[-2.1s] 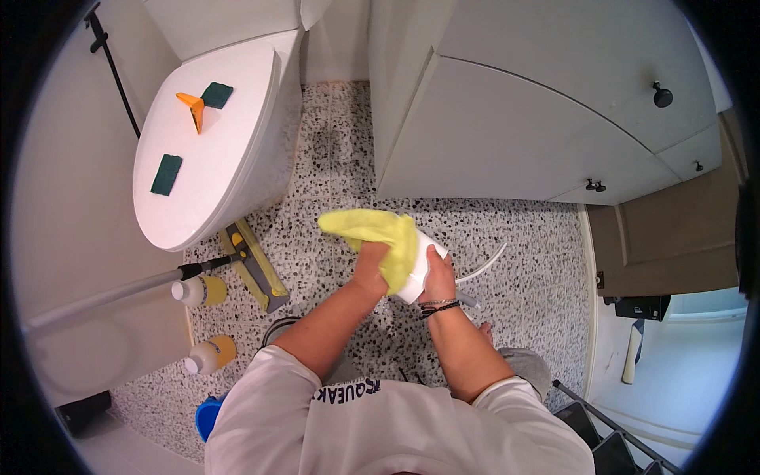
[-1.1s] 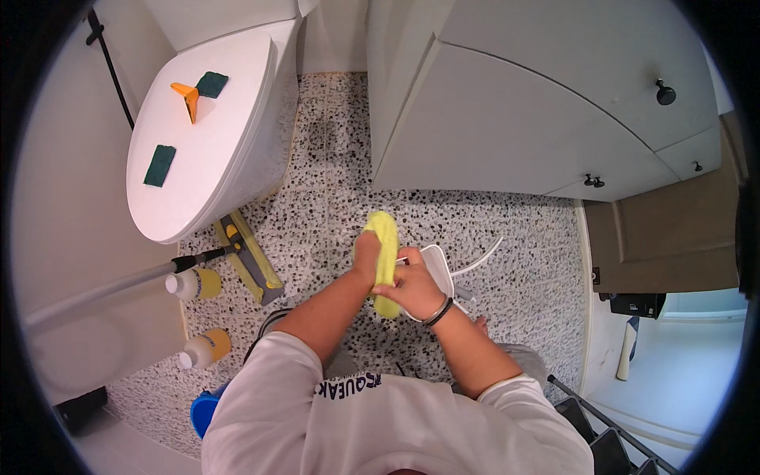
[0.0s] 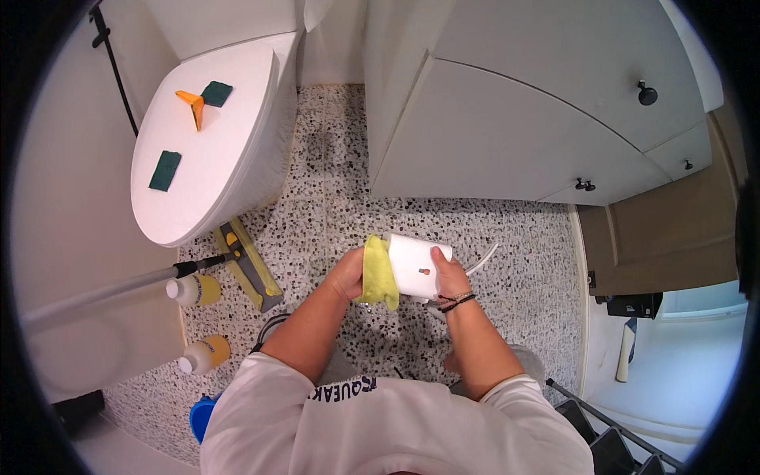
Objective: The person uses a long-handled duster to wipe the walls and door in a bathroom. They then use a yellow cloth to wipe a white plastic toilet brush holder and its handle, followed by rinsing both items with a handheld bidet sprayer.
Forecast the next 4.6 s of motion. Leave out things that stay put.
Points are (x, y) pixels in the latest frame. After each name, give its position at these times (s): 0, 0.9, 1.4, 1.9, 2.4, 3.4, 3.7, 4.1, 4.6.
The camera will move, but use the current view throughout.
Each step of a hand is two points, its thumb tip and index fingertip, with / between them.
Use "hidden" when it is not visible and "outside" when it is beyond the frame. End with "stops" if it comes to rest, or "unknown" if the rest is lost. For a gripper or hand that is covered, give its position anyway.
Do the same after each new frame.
yellow cloth: (378, 273) (382, 287) (366, 250) (375, 316) (347, 265) (389, 264) (390, 263) (411, 250) (406, 250)
white toilet brush holder: (416, 266) (442, 265) (421, 271) (419, 282) (430, 273) (444, 273) (426, 280) (425, 293) (423, 280)
left hand: (379, 245)/(394, 248) (393, 269)/(406, 265) (414, 279)/(414, 270) (424, 290)/(427, 282) (409, 287)/(413, 279) (400, 273)/(403, 256) (407, 279)/(407, 256) (413, 280)/(416, 255) (415, 274)/(416, 252)
right hand: (435, 246)/(426, 251) (478, 234)/(441, 236) (464, 238)/(429, 244) (450, 245)/(425, 260) (468, 236)/(432, 248) (485, 244)/(437, 244) (448, 253)/(431, 260) (442, 253)/(426, 263) (454, 247)/(435, 253)

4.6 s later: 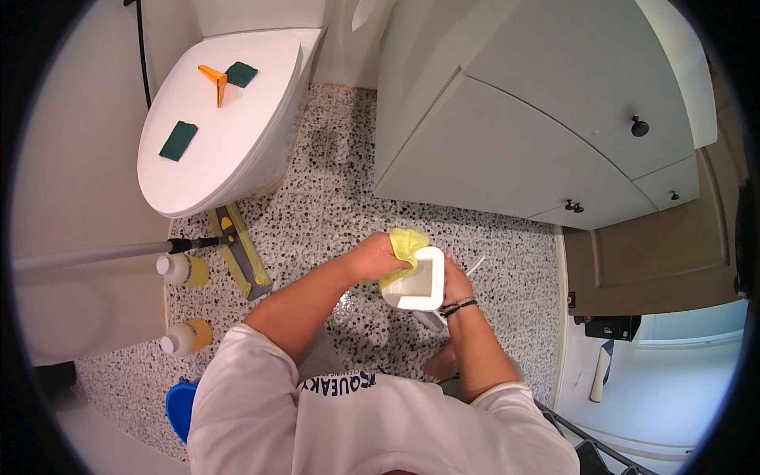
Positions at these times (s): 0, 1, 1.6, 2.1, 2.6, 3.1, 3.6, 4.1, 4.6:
yellow cloth: (406, 247) (376, 248) (386, 261) (354, 248) (372, 298) (393, 311) (375, 243) (372, 253) (374, 258)
white toilet brush holder: (416, 280) (416, 270) (432, 276) (405, 266) (398, 259) (419, 255) (408, 287) (393, 300) (390, 295)
left hand: (414, 270)/(415, 251) (397, 269)/(403, 255) (397, 237)/(406, 244) (373, 242)/(379, 247) (394, 246)/(403, 249) (405, 285)/(415, 289) (398, 274)/(400, 269) (383, 245)/(401, 259) (363, 231)/(395, 249)
right hand: (448, 251)/(430, 255) (455, 238)/(436, 241) (439, 248)/(422, 245) (445, 235)/(431, 241) (440, 231)/(432, 242) (466, 226)/(459, 240) (412, 243)/(420, 253) (388, 272)/(402, 279) (407, 254)/(416, 266)

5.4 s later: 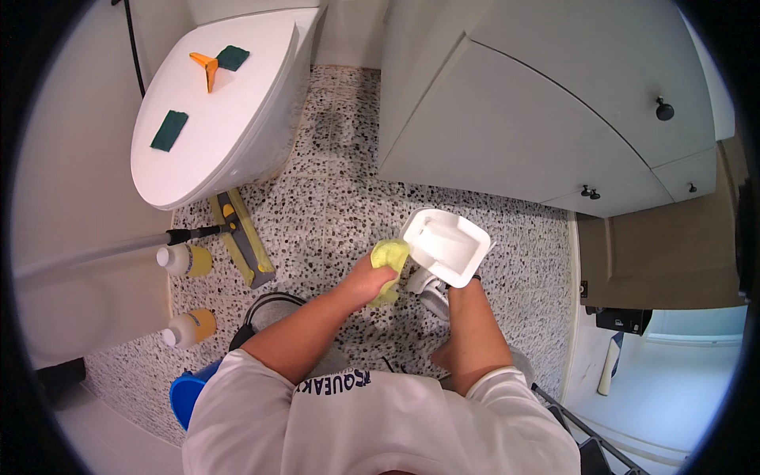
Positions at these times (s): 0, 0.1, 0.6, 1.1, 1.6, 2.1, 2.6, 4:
yellow cloth: (387, 261) (391, 252) (362, 239) (394, 287) (414, 278) (367, 243) (372, 251) (383, 276)
white toilet brush holder: (446, 246) (435, 251) (396, 266) (414, 244) (422, 237) (425, 229) (423, 240) (401, 232)
left hand: (395, 274)/(401, 255) (398, 277)/(404, 253) (402, 290)/(405, 281) (405, 238)/(423, 240) (416, 273)/(432, 266) (416, 274)/(418, 264) (405, 274)/(418, 257) (375, 244)/(389, 239)
right hand: (457, 227)/(443, 222) (459, 228)/(442, 228) (438, 230)/(420, 240) (444, 254)/(430, 240) (467, 239)/(436, 227) (477, 232)/(445, 217) (466, 235)/(435, 227) (444, 233)/(418, 222)

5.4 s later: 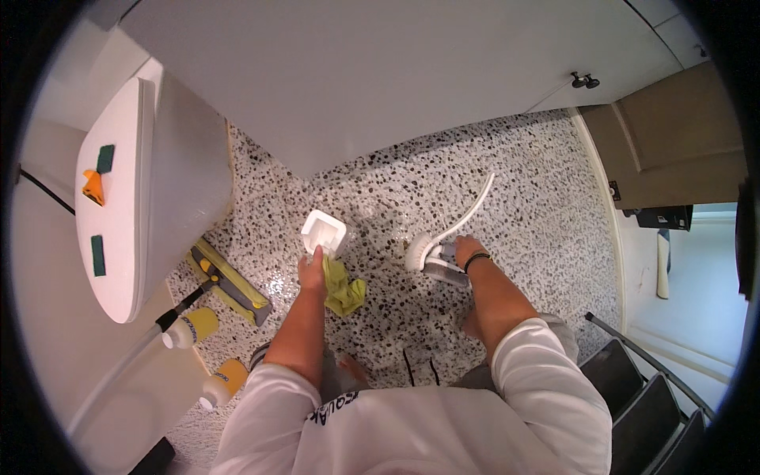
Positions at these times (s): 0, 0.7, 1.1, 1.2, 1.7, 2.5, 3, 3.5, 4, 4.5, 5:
yellow cloth: (342, 289) (340, 326) (333, 263) (363, 262) (372, 242) (393, 259) (404, 275) (358, 293) (367, 263) (366, 269) (358, 312)
white toilet brush: (454, 228) (452, 238) (425, 278) (404, 286) (342, 322) (392, 279) (426, 249) (469, 246) (370, 262) (365, 261) (412, 264)
left hand: (320, 249)/(317, 252) (313, 307)/(338, 309) (333, 254)/(352, 252) (360, 249)/(375, 250) (382, 240)/(387, 241) (404, 266)/(404, 257) (397, 287)/(391, 270) (357, 267)/(359, 259) (342, 241)/(357, 229) (340, 249)/(357, 238) (358, 292)/(364, 296)
right hand: (458, 252)/(459, 243) (448, 246)/(446, 237) (422, 249)/(419, 240) (414, 247)/(415, 239) (390, 277)/(393, 272) (410, 237)/(402, 239) (444, 208)/(442, 212) (480, 203)/(477, 206) (387, 283)/(389, 274) (381, 283)/(384, 275) (408, 257)/(403, 242)

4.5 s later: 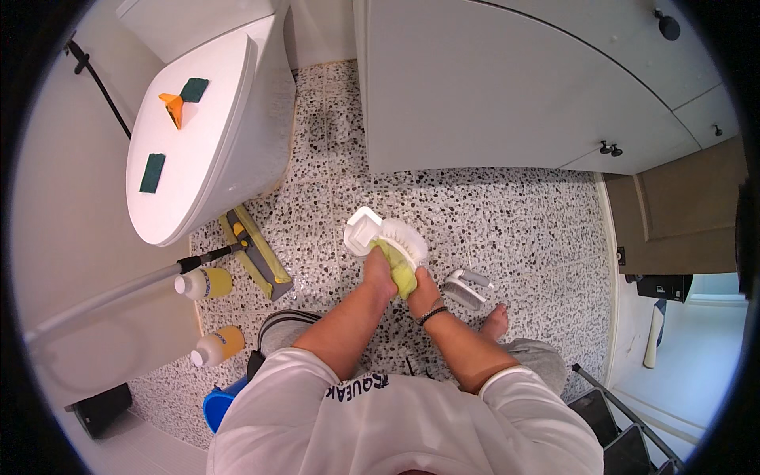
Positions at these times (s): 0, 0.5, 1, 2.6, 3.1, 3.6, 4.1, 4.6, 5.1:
yellow cloth: (399, 267) (387, 307) (389, 298) (368, 320) (369, 311) (405, 254) (393, 224) (394, 220) (348, 249)
white toilet brush: (413, 252) (453, 266) (425, 229) (384, 207) stops
gray and white scrub brush: (468, 287) (468, 287) (468, 287) (457, 292) (434, 308) (437, 302) stops
left hand: (381, 244)/(398, 239) (383, 288)/(386, 295) (384, 292)/(380, 292) (378, 304)/(369, 300) (371, 300)/(362, 297) (371, 257)/(365, 257) (223, 400)/(227, 407) (274, 384)/(270, 385) (210, 397)/(211, 398)
right hand: (408, 283)/(412, 277) (438, 266)/(436, 253) (427, 236)/(426, 231) (473, 289)/(473, 279) (445, 296)/(448, 288) (378, 247)/(365, 252) (336, 233)/(333, 230) (333, 240)/(329, 231) (318, 266)/(306, 262)

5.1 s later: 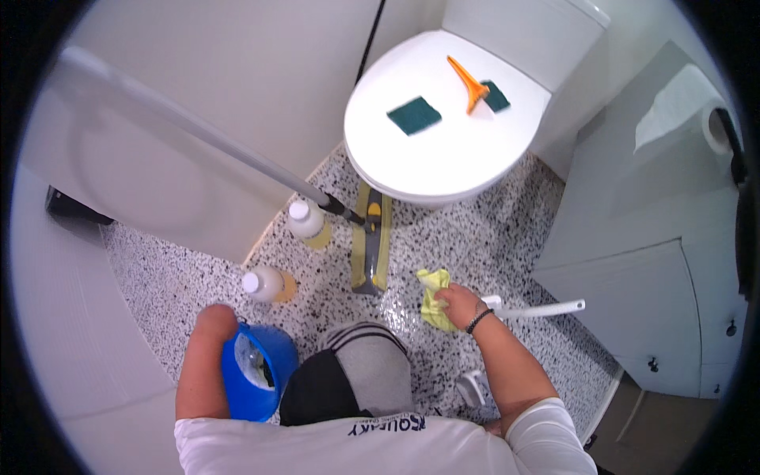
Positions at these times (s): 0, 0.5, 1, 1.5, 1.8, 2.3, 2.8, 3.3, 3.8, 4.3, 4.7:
yellow cloth: (436, 299) (445, 320) (412, 356) (268, 308) (210, 280) (231, 272) stops
white toilet brush: (540, 310) (540, 310) (540, 310) (540, 310) (540, 310) (540, 310) (540, 310) (540, 310) (540, 310) (540, 310) (520, 333)
black handheld bidet sprayer: hidden hidden hidden outside outside outside outside outside (559, 301) (487, 372) (523, 363)
left hand: (234, 326)/(231, 326) (461, 344)/(453, 294) (395, 389)/(383, 359) (184, 312)/(181, 295) (145, 284)/(135, 272) (197, 304)/(198, 293) (178, 335)/(178, 331) (217, 65)/(221, 42) (494, 344)/(551, 224) (476, 378)/(475, 372) (515, 367)/(511, 364)
right hand: (447, 309)/(439, 299) (458, 302)/(455, 294) (516, 375)/(517, 360) (551, 406)/(558, 383) (533, 201)/(530, 182) outside outside outside (483, 312)/(508, 262) (548, 338)/(548, 323) (533, 345)/(538, 345)

